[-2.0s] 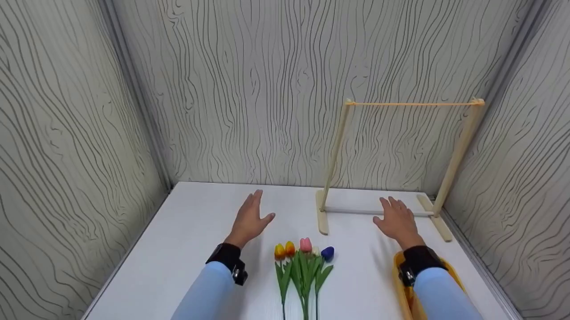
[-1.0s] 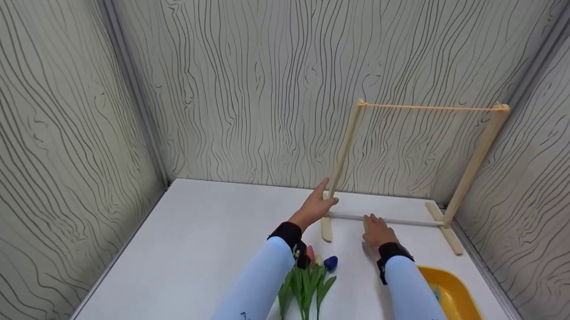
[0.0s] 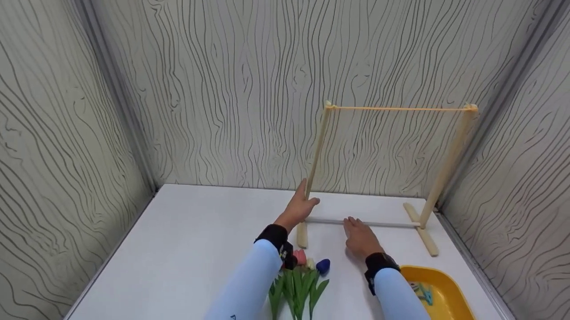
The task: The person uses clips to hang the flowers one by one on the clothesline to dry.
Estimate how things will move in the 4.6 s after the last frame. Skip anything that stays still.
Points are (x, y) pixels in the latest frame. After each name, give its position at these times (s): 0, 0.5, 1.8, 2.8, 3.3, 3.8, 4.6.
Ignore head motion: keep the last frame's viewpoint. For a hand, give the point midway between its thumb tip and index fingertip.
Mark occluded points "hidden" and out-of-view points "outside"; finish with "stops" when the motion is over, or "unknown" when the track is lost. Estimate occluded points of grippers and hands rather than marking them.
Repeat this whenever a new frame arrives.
wooden clothesline rack: (381, 170) (375, 169) (332, 172) (309, 181) (309, 187) stops
left hand: (318, 196) (313, 198) (271, 199) (242, 210) (240, 219) (240, 220) (244, 220)
right hand: (355, 235) (347, 238) (310, 237) (286, 250) (284, 258) unknown

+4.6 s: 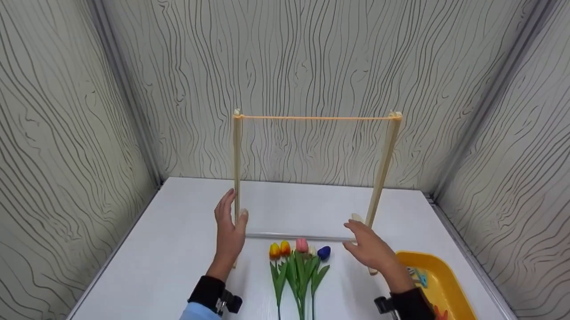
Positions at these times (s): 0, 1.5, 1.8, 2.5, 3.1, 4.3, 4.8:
gray clothespin: (412, 275) (404, 279) (408, 273) (379, 229) (309, 223) (295, 216) (280, 222)
left hand: (250, 209) (285, 265) (284, 251) (290, 239) (303, 223) (302, 222) (288, 220)
right hand: (352, 241) (415, 293) (419, 279) (378, 237) (315, 233) (303, 235) (302, 268)

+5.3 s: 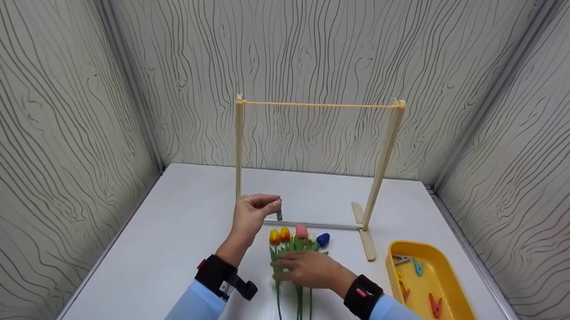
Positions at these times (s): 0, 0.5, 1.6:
right hand: (289, 286) (281, 310) unknown

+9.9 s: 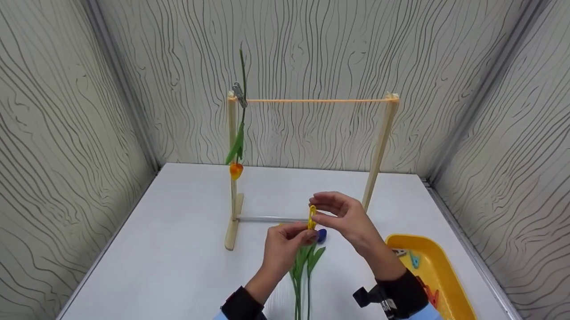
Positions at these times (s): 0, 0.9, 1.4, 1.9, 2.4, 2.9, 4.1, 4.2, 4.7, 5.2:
yellow clothespin: (312, 218) (318, 220) (351, 206) (354, 207) (352, 209) (352, 211) (343, 204) (342, 203) (321, 160) (288, 96)
pink tulip: (299, 266) (299, 266) (299, 266) (299, 266) (297, 256) (299, 255) (285, 175) (280, 163) (272, 140) (266, 129)
left hand: (322, 236) (320, 232) (307, 278) (308, 305) (310, 298) (315, 293) (295, 176) (290, 165) (280, 137) (277, 127)
right hand: (318, 218) (324, 216) (359, 206) (360, 207) (359, 208) (359, 210) (352, 204) (351, 202) (332, 158) (304, 92)

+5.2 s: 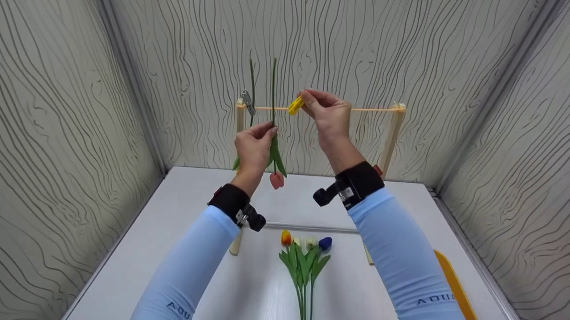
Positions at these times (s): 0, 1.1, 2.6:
yellow clothespin: (296, 105) (273, 106) (274, 110)
right hand: (311, 101) (283, 100) unknown

